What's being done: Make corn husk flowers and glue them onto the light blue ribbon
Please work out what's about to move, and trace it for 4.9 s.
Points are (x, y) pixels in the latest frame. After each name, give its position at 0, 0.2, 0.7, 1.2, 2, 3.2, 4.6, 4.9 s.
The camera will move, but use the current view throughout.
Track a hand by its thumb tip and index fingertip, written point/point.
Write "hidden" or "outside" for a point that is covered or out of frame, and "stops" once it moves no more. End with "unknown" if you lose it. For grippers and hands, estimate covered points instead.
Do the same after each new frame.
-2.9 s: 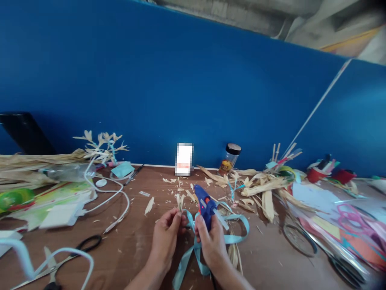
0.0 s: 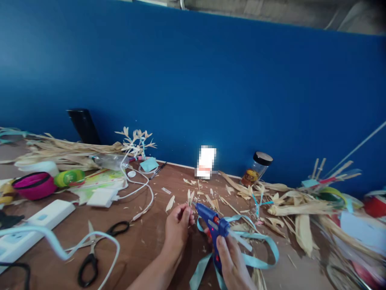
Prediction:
blue hot glue gun: (214, 226) (214, 227) (213, 228) (213, 227) (214, 227) (337, 276) outside outside
small corn husk flower: (191, 197) (192, 198) (192, 199) (191, 199) (191, 199) (199, 203) (193, 200) (183, 195)
light blue ribbon: (241, 246) (241, 246) (241, 246) (241, 246) (241, 246) (241, 246) (221, 248) (229, 270)
left hand: (192, 207)/(192, 208) (192, 208)/(194, 209) (191, 207)/(193, 211) (191, 208)/(192, 211) (191, 207)/(192, 209) (198, 217)/(199, 214) (196, 211)/(195, 210) (186, 205)/(185, 205)
right hand: (219, 236)/(210, 231) (219, 236)/(210, 232) (217, 239)/(209, 234) (218, 237)/(210, 247) (219, 236)/(211, 244) outside/(349, 285) (238, 253)/(231, 244) (240, 275)/(240, 281)

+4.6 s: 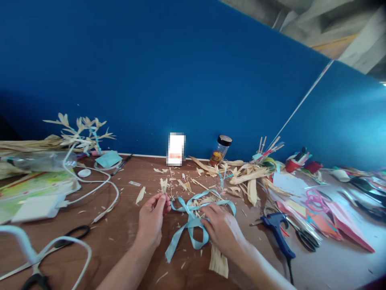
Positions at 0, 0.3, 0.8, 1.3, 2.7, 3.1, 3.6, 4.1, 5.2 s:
small corn husk flower: (164, 186) (152, 184) (170, 188) (133, 179) (158, 184) (164, 185) (167, 187) stops
light blue ribbon: (194, 221) (199, 234) (188, 233) stops
corn husk petal: hidden hidden hidden hidden (166, 196) (171, 196) (176, 190) (173, 190) (176, 189)
left hand: (167, 195)/(166, 195) (156, 193)/(156, 193) (166, 200)/(168, 197) (138, 188)/(140, 187) (162, 193)/(163, 192) (166, 195)/(165, 194) stops
right hand: (206, 219)/(200, 215) (207, 235)/(208, 239) (169, 187)/(166, 189) (153, 191)/(152, 191) (167, 198)/(167, 194) (173, 194)/(174, 195) (179, 189)/(180, 188) (172, 195)/(176, 188) (175, 192)/(175, 196)

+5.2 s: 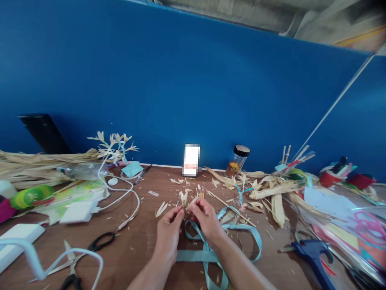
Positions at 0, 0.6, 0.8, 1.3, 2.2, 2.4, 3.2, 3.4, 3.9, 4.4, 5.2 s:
left hand: (185, 209)/(183, 207) (189, 211)/(189, 208) (189, 211)/(189, 209) (190, 211)/(191, 209) (188, 211)/(189, 208) (189, 211)/(190, 209) (190, 211)/(191, 213) (187, 209)/(187, 208) stops
right hand: (192, 205)/(192, 209) (191, 207)/(190, 211) (191, 207)/(190, 211) (191, 207)/(190, 211) (190, 207)/(191, 210) (193, 205)/(192, 206) (194, 203)/(194, 208) (192, 205)/(191, 207) (188, 209)/(188, 211) (186, 211)/(187, 213) (202, 195)/(198, 196)

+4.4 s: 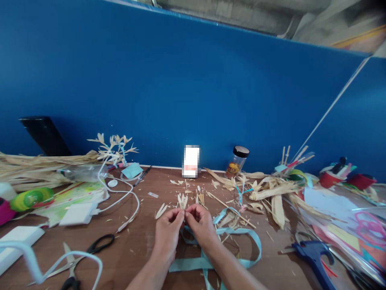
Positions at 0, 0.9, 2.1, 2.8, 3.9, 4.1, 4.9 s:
small corn husk flower: (183, 201) hidden (147, 188) (180, 199) (189, 203) (189, 203) (185, 201)
corn husk petal: (161, 211) hidden (170, 208) (190, 207) (192, 203) (192, 203) hidden
right hand: (186, 212)/(187, 214) (202, 196)/(198, 197) (178, 204)/(172, 203) (194, 205)/(192, 205) (195, 209)/(194, 208) (195, 210)/(193, 209) (198, 205)/(196, 202)

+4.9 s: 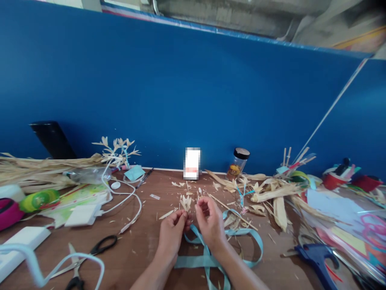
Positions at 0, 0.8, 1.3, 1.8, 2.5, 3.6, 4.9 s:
left hand: (188, 213)/(189, 215) (188, 212)/(191, 212) (188, 213)/(190, 210) (188, 213)/(189, 209) (189, 212)/(190, 211) (187, 212)/(187, 207) (186, 211)/(189, 213)
right hand: (199, 207)/(197, 204) (192, 211)/(190, 213) (193, 211)/(190, 213) (192, 212)/(190, 211) (191, 212)/(189, 212) (191, 213)/(191, 205) (189, 215)/(189, 210)

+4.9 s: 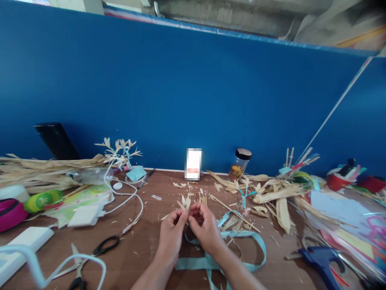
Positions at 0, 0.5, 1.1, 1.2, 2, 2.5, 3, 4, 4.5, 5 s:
right hand: (190, 216)/(191, 211) (190, 215)/(192, 210) (191, 215)/(194, 207) (191, 214)/(194, 207) (192, 214)/(191, 215) (192, 214)/(192, 215) (193, 212)/(191, 212) (194, 210)/(192, 211) (210, 198)/(205, 194) (235, 280)/(225, 265)

